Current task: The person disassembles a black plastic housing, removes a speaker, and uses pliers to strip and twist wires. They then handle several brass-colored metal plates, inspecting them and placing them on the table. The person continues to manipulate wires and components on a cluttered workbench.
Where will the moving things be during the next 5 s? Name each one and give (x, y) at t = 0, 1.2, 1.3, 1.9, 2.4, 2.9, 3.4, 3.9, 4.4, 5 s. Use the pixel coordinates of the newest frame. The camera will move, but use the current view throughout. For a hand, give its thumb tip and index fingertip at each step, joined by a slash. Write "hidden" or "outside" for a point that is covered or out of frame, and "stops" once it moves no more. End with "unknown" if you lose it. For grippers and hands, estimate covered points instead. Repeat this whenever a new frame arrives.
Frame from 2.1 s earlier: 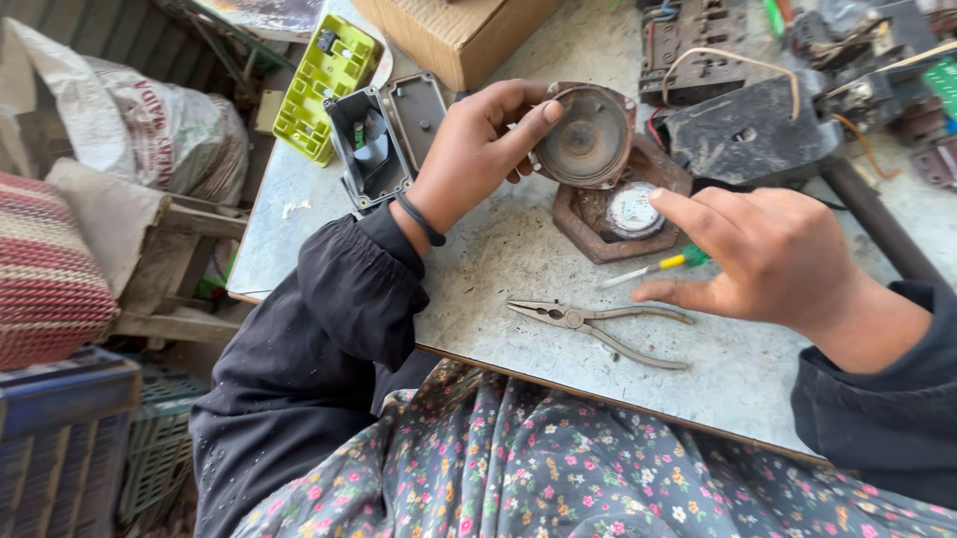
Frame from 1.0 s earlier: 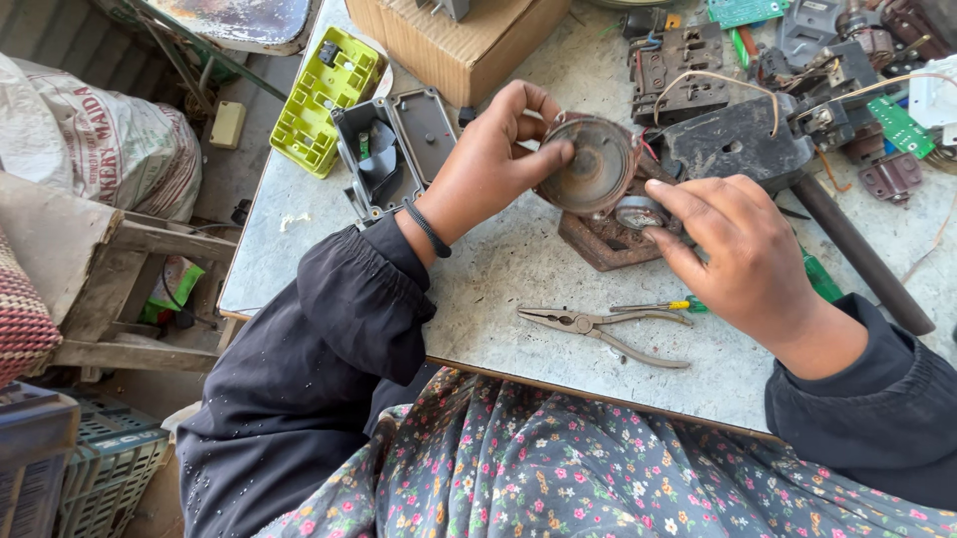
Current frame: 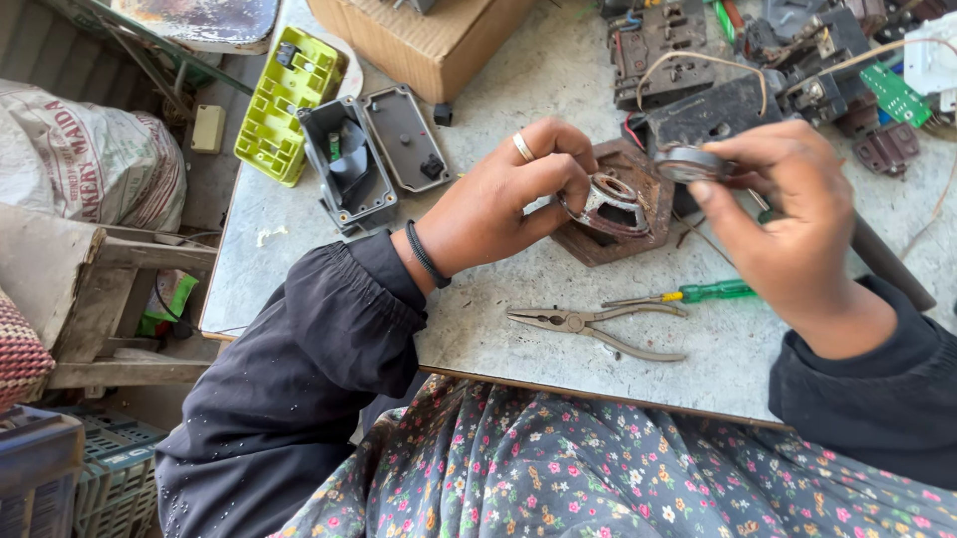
small round rusty speaker: (610, 205) (614, 202) (609, 202) (555, 83) (518, 68) (521, 59) stops
black plastic housing with white wire: (715, 117) (715, 117) (715, 117) (715, 117) (715, 117) (794, 50) (656, 175) (579, 144) (616, 176) (622, 153)
left hand: (574, 210)/(571, 201) (565, 212)/(588, 204) (557, 210)/(602, 180) (513, 96)/(518, 68) (489, 100)/(480, 69) (562, 149)/(505, 30) (607, 247)/(620, 140) (551, 127)/(580, 139) (595, 188)/(602, 194) (600, 199)/(580, 127)
right hand: (704, 180)/(721, 155) (639, 225)/(637, 177) (662, 218)/(671, 168) (749, 167)/(758, 133) (724, 199)/(754, 122) (834, 101)/(867, 45) (746, 163)/(701, 150) (668, 216)/(666, 171) (655, 240)/(658, 208) (671, 243)/(696, 199)

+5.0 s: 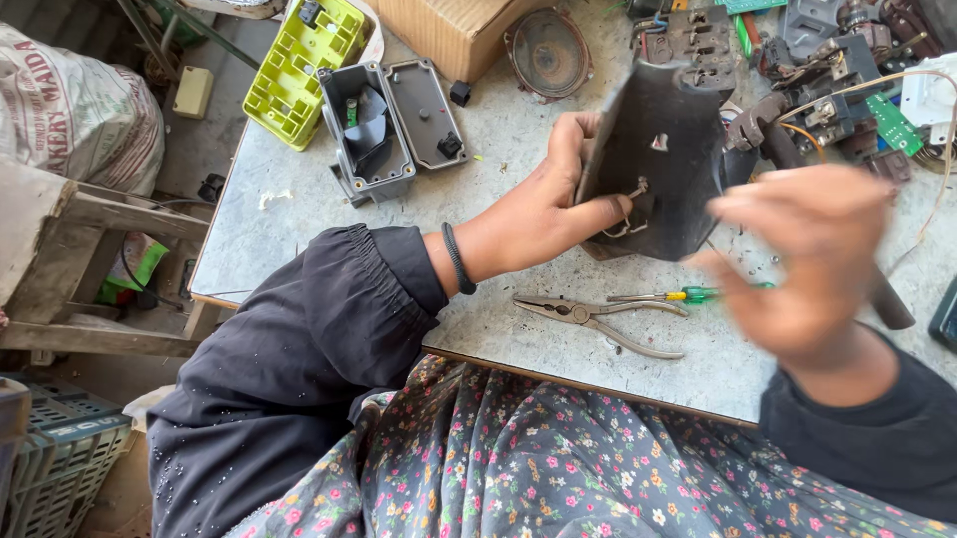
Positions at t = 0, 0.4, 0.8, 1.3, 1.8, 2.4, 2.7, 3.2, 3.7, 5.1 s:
black plastic housing with white wire: (655, 161) (657, 143) (668, 160) (667, 160) (663, 123) (730, 114) (747, 112) (676, 177) (692, 187) (655, 146)
left hand: (624, 206)/(610, 131) (628, 207)/(615, 94) (642, 212)/(642, 138) (646, 206)/(640, 144) (635, 253)/(616, 91) (577, 108)/(644, 131) (585, 123)/(644, 144) (571, 126)/(657, 119) (610, 219)/(667, 141) (598, 188)/(625, 94)
right hand: (695, 258)/(728, 216) (667, 228)/(648, 197) (663, 247)/(662, 239) (654, 248)/(671, 240) (716, 239)/(753, 199) (762, 203)/(777, 176) (817, 173)/(802, 158) (671, 271)/(675, 244) (662, 276)/(671, 242) (674, 327)/(661, 305)

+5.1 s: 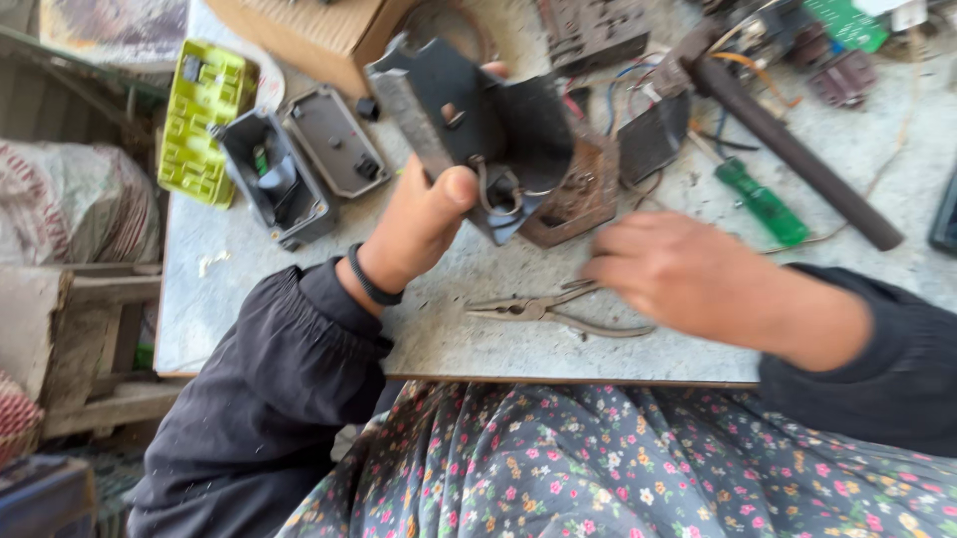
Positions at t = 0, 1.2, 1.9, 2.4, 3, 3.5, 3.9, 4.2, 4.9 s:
black plastic housing with white wire: (471, 138) (466, 108) (494, 115) (507, 109) (530, 92) (528, 96) (493, 64) (496, 71) (520, 89)
metal needle-nose pliers: (537, 308) (578, 202) (576, 201) (581, 187) (611, 153) (649, 138) (640, 132) (640, 147) (616, 154)
left hand: (452, 188)/(494, 76) (427, 140)/(484, 49) (489, 163)/(509, 48) (534, 191)/(514, 40) (510, 103)/(547, 29) (454, 84)/(554, 35) (498, 91)/(498, 4) (496, 117)/(497, 5) (563, 160)/(520, 9)
right hand: (620, 293)/(600, 273) (610, 217)/(591, 206) (609, 224)/(581, 201) (594, 266)/(600, 174) (641, 175)/(645, 131) (618, 173)/(622, 162) (641, 165)/(654, 117) (629, 175)/(658, 107) (612, 186)/(642, 141)

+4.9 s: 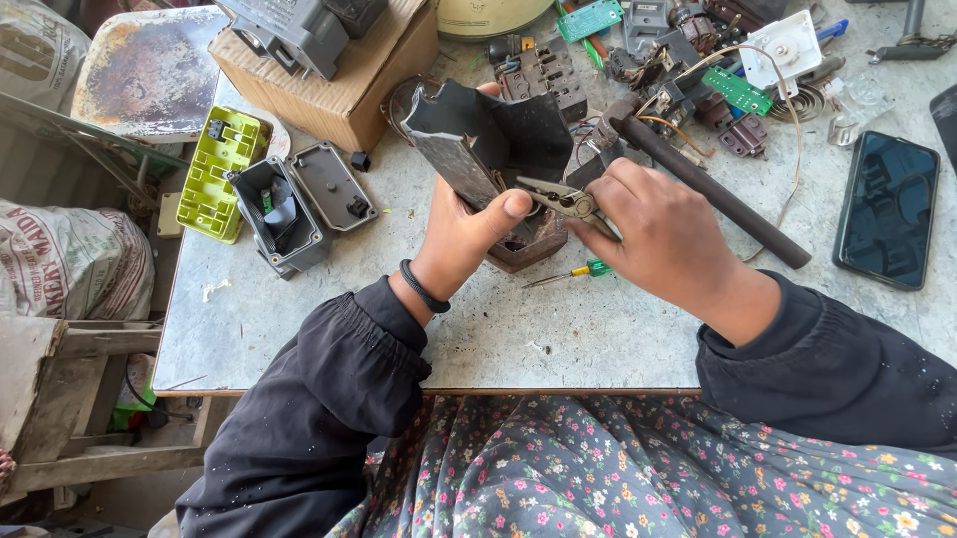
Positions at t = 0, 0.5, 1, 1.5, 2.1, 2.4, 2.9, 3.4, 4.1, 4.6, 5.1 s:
black plastic housing with white wire: (490, 149) (507, 160) (514, 177) (448, 130) (520, 169) (557, 213) (577, 241) (564, 202) (546, 194) (548, 194) (601, 182)
metal needle-nose pliers: (576, 203) (591, 194) (597, 221) (583, 208) (604, 217) hidden hidden hidden (649, 155) stops
left hand: (526, 202)/(490, 91) (543, 211)/(504, 113) (530, 196)/(524, 129) (402, 126)/(457, 85) (444, 151)/(525, 142) (485, 198)/(569, 189) (507, 229)/(589, 228) (513, 220)/(569, 182) (539, 215)/(526, 148) (538, 215)/(548, 177) (597, 211)/(611, 161)
right hand: (575, 229)/(595, 191) (605, 200)/(618, 181) (579, 232)/(602, 222) (591, 230)/(591, 170) (614, 234)/(598, 172) (575, 244)/(563, 206) (582, 220)/(574, 197) (615, 181)/(594, 147) (596, 263)/(580, 241) (642, 220)/(644, 205) (676, 198)/(668, 178)

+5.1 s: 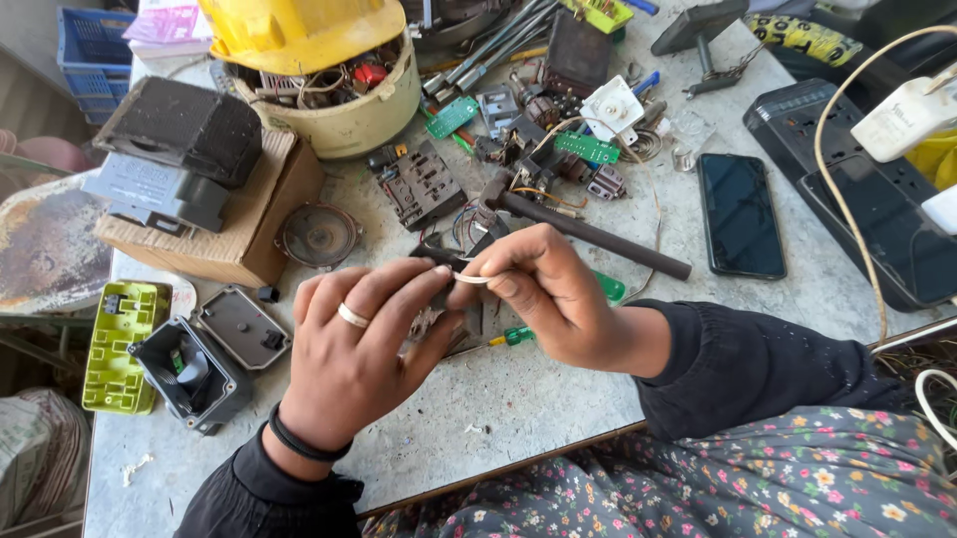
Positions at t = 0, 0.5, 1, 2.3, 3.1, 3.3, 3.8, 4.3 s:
black plastic housing with white wire: (441, 291) (460, 284) (454, 279) (447, 309) (435, 298) (429, 288) (447, 287) (453, 278)
left hand: (450, 313)/(440, 274) (458, 311)/(457, 279) (458, 324)/(452, 305) (447, 342)/(436, 315) (438, 321)/(421, 297) (443, 321)/(433, 297) (442, 320)/(433, 292) (453, 329)/(446, 305)
right hand: (505, 287)/(494, 273) (479, 326)/(480, 313) (481, 302)/(473, 295) (504, 334)/(482, 312) (520, 327)/(482, 274) (490, 337)/(477, 282) (480, 298)/(470, 286) (477, 298)/(478, 294)

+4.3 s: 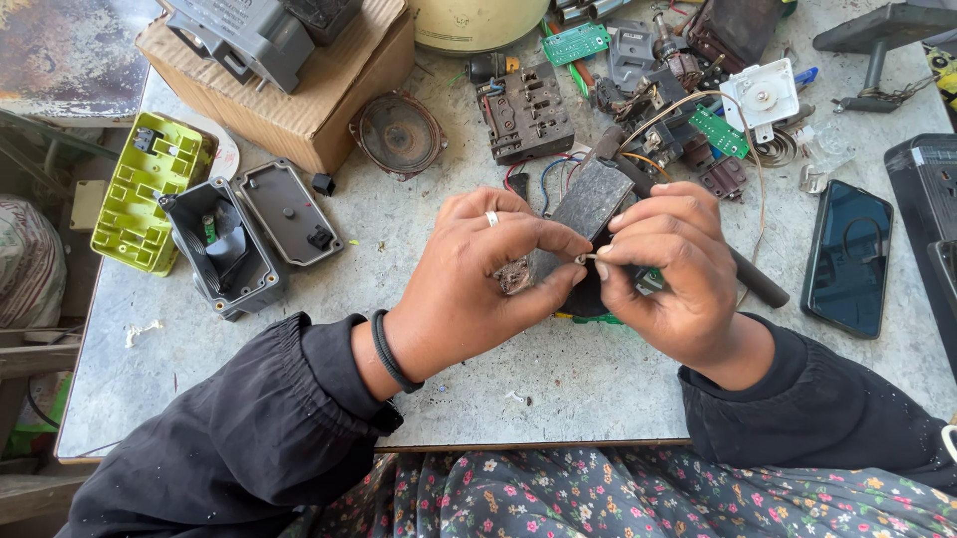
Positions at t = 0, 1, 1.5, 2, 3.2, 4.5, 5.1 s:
black plastic housing with white wire: (591, 224) (600, 228) (601, 225) (614, 218) (600, 225) stops
right hand: (600, 254)/(614, 251) (585, 276)/(597, 266) (601, 266)/(608, 259) (603, 265)/(615, 260) (598, 269)/(609, 260) (607, 275)/(617, 268) (601, 271)/(616, 266)

